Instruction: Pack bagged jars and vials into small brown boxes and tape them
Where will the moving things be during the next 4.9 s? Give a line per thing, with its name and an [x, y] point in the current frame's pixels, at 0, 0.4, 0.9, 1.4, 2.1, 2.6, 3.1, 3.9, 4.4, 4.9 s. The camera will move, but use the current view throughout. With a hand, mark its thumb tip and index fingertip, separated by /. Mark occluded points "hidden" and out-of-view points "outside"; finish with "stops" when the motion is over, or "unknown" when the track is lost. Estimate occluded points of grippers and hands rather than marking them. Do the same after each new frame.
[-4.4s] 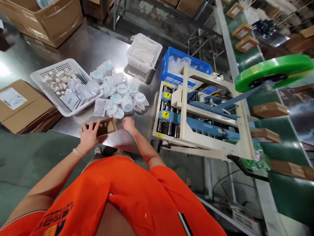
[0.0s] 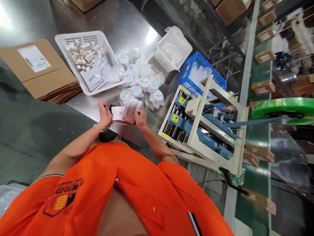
small brown cardboard box: [122, 115] [121, 116] [122, 114] [119, 113] [119, 118] [163, 114] [181, 105] hidden hidden hidden
small brown cardboard box: [37, 68] [37, 68] [37, 68] [37, 68] [37, 68] hidden hidden [42, 69] [98, 94] [118, 118]
left hand: [109, 106]/[107, 106] [109, 105]/[106, 103] [111, 107]/[107, 105] [119, 115]/[115, 116] [123, 125]/[118, 110] [165, 119]/[158, 108] [186, 113]/[182, 100] [45, 91]/[39, 92] [83, 105]/[73, 96] [115, 103]/[111, 106]
right hand: [130, 109]/[133, 115] [129, 108]/[127, 110] [136, 113]/[136, 114] [123, 116]/[124, 116] [119, 126]/[122, 112] [148, 131]/[153, 129] [145, 132]/[145, 130] [79, 81]/[77, 79] [122, 100]/[120, 98] [129, 120]/[125, 115]

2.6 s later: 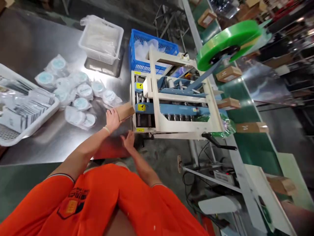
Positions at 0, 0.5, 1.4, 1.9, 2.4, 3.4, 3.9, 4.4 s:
small brown cardboard box: [124, 112] [140, 93] hidden hidden hidden hidden hidden hidden
small brown cardboard box: hidden hidden outside [1, 147] [57, 154] [66, 143] [44, 143] [41, 145]
bagged white jar with teal lid: hidden hidden hidden hidden [90, 120] [90, 120] [90, 120] [75, 114]
left hand: [128, 116]/[117, 109] [147, 98]/[139, 87] outside outside [53, 135]/[55, 139] [76, 135]/[62, 128] [54, 155]/[34, 139] [53, 155]/[42, 136]
right hand: [122, 135]/[127, 130] [121, 137]/[121, 135] outside [58, 128]/[57, 126] [86, 142]/[81, 138] [77, 148]/[77, 130] [76, 139]/[78, 137] [61, 117]/[74, 113]

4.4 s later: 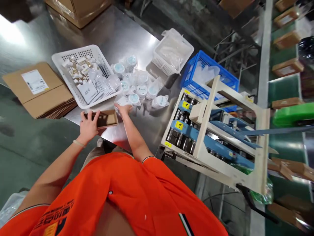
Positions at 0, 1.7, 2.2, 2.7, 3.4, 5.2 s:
small brown cardboard box: [103, 119] [113, 124] [121, 119] [121, 119] [121, 120] [115, 118]
bagged white jar with teal lid: [122, 104] [117, 118] hidden hidden hidden hidden
small white and gold vial: hidden hidden hidden [82, 71] [127, 124] hidden
white leaflet in clear bag: hidden [89, 92] [89, 92] [89, 92] [89, 92] [116, 117]
left hand: [100, 129]/[99, 111] [116, 127]/[116, 112] [119, 127]/[123, 122] unknown
right hand: [114, 102]/[122, 103] [116, 126]/[114, 115] [110, 96]/[108, 97] [84, 76]/[84, 77] [116, 97]/[114, 98] [122, 120]/[121, 120]

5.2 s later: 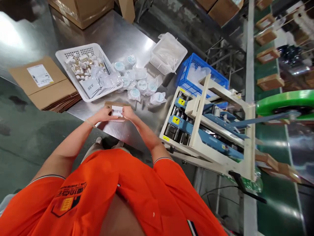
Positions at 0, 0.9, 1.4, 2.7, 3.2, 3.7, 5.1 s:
small brown cardboard box: [117, 112] [141, 118] [175, 107] hidden hidden hidden hidden
small brown cardboard box: [43, 82] [43, 82] [43, 82] [43, 82] [50, 85] [113, 100] [130, 125]
left hand: [116, 118]/[112, 115] [139, 125]/[135, 110] [175, 113]/[171, 101] [84, 98]/[79, 91] [53, 104]/[43, 101] [102, 118]/[99, 113] [132, 120]/[128, 118]
right hand: [123, 114]/[122, 115] [139, 123]/[146, 114] [148, 130]/[150, 129] [136, 112]/[133, 112] [72, 92]/[74, 90] [130, 101]/[129, 101] [132, 119]/[137, 111]

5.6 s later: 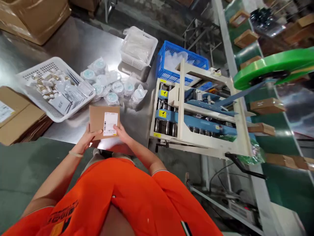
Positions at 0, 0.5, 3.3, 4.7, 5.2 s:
small brown cardboard box: [104, 122] [103, 121] [106, 120] [100, 120] [95, 123]
white leaflet in clear bag: [61, 104] [61, 104] [61, 104] [96, 89] [100, 122]
left hand: [104, 126]/[96, 117] [100, 130]/[94, 116] [113, 129]/[111, 127] [96, 119]/[94, 120] [92, 122]/[85, 119]

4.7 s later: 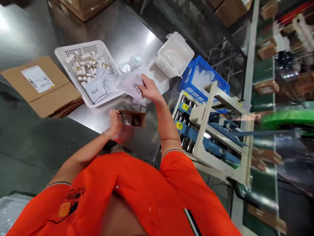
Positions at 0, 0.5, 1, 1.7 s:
small brown cardboard box: [132, 119] [124, 118] [129, 116] [139, 124]
white leaflet in clear bag: [132, 86] [124, 118] [129, 116] hidden
left hand: [123, 114]/[121, 115] [119, 116]/[114, 112] [125, 121]/[121, 121] [139, 129]/[135, 115]
right hand: [134, 85]/[132, 82] [133, 116]/[131, 113] unknown

